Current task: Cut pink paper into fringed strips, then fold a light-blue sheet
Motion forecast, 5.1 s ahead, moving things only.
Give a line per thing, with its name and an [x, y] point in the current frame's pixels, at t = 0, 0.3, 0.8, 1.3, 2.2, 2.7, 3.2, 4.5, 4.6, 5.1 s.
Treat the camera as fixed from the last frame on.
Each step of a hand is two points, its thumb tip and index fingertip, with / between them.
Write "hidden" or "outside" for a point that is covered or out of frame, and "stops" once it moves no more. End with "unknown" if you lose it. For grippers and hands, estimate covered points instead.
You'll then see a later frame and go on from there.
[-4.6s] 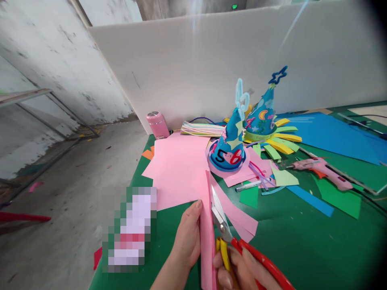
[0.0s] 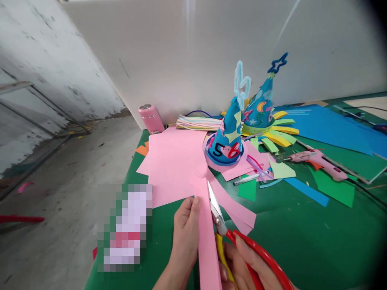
scissors with red and yellow handles: [222, 227] [224, 223] [238, 207] [233, 181] [237, 172] [271, 166] [299, 171] [252, 192] [253, 195] [256, 176]
stack of pink paper strips: [207, 240] [208, 239] [201, 238] [202, 241] [203, 233] [203, 227] [211, 238] stops
pink paper strip: hidden hidden hidden hidden [211, 229] [225, 225] [241, 191] [216, 206] [231, 211] [224, 229]
left hand: [199, 199]/[201, 214] [202, 200]/[203, 215] [200, 196]/[201, 212] [212, 207]/[214, 224] [208, 198]/[220, 203] [201, 195]/[203, 191] [229, 220]/[249, 222] [229, 246]/[236, 240] [227, 223]/[232, 212] [212, 183]/[205, 188]
right hand: [235, 234]/[221, 267] [238, 231]/[222, 254] [248, 216]/[225, 232] [218, 202]/[223, 189] [223, 188]/[232, 179] [253, 186]/[254, 179] [261, 195]/[266, 184] [246, 208]/[247, 199] [248, 210]/[247, 201] [251, 202]/[253, 185]

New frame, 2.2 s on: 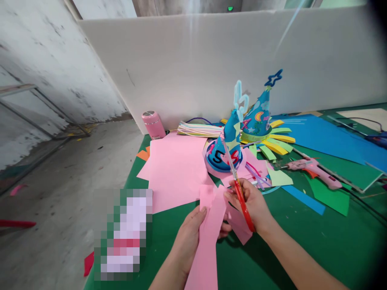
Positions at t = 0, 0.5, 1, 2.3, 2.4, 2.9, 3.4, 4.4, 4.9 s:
scissors with red and yellow handles: [236, 179] [268, 174] [294, 180] [250, 199] [251, 203] [254, 184] [249, 214] [236, 210] [236, 211]
stack of pink paper strips: [203, 240] [203, 234] [212, 243] stops
pink paper strip: [210, 235] [225, 232] [240, 198] [216, 213] [230, 218] [224, 235] [224, 217] stops
left hand: [209, 204]/[220, 210] [202, 201]/[203, 198] [229, 226]/[248, 228] [229, 252]/[236, 246] [227, 229]/[231, 219] [213, 190]/[206, 195] [208, 195]/[203, 198] [215, 201]/[212, 202] [213, 201]/[212, 204]
right hand: [223, 195]/[231, 186] [251, 193]/[253, 186] [259, 203]/[264, 191] [245, 215]/[246, 206] [247, 217]/[246, 208] [250, 209]/[252, 193] [253, 235]/[253, 211] [239, 228]/[240, 209] [239, 228]/[242, 212]

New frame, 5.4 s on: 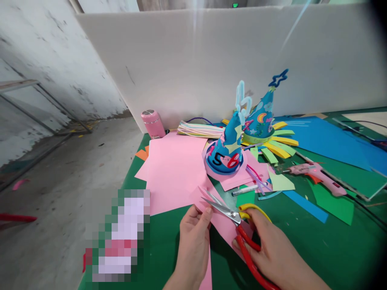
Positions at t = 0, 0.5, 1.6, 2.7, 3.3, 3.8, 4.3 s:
pink paper strip: [225, 227] [225, 227] [227, 228] [227, 231] stops
left hand: [211, 206]/[213, 204] [212, 209]/[212, 207] [213, 207]/[214, 202] [210, 207]/[216, 202] [212, 209]/[219, 204] [214, 208]/[219, 202] [211, 208]/[216, 218]
right hand: [238, 237]/[240, 216] [239, 236]/[241, 222] [240, 240]/[241, 223] [241, 242]/[241, 224] stops

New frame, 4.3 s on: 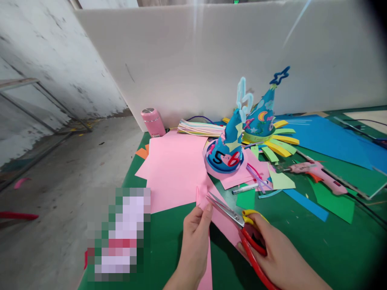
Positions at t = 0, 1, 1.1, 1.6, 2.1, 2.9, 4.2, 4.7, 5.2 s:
scissors with red and yellow handles: [239, 221] [240, 222] [241, 222] [269, 222] [274, 208] [270, 206] [269, 211] [262, 215] [230, 214]
pink paper strip: [229, 230] [230, 232] [231, 232] [243, 250] [233, 218] stops
left hand: [211, 207]/[216, 216] [212, 206]/[220, 209] [212, 206]/[219, 213] [218, 208]/[222, 216] [209, 182]/[211, 186] [215, 212]/[219, 214] unknown
right hand: [243, 240]/[242, 223] [244, 243]/[242, 225] [246, 245]/[243, 227] [268, 239]/[270, 233] [279, 226]/[277, 214] [276, 225]/[275, 208] [272, 226]/[273, 213] [261, 237]/[260, 220] [230, 230]/[226, 222]

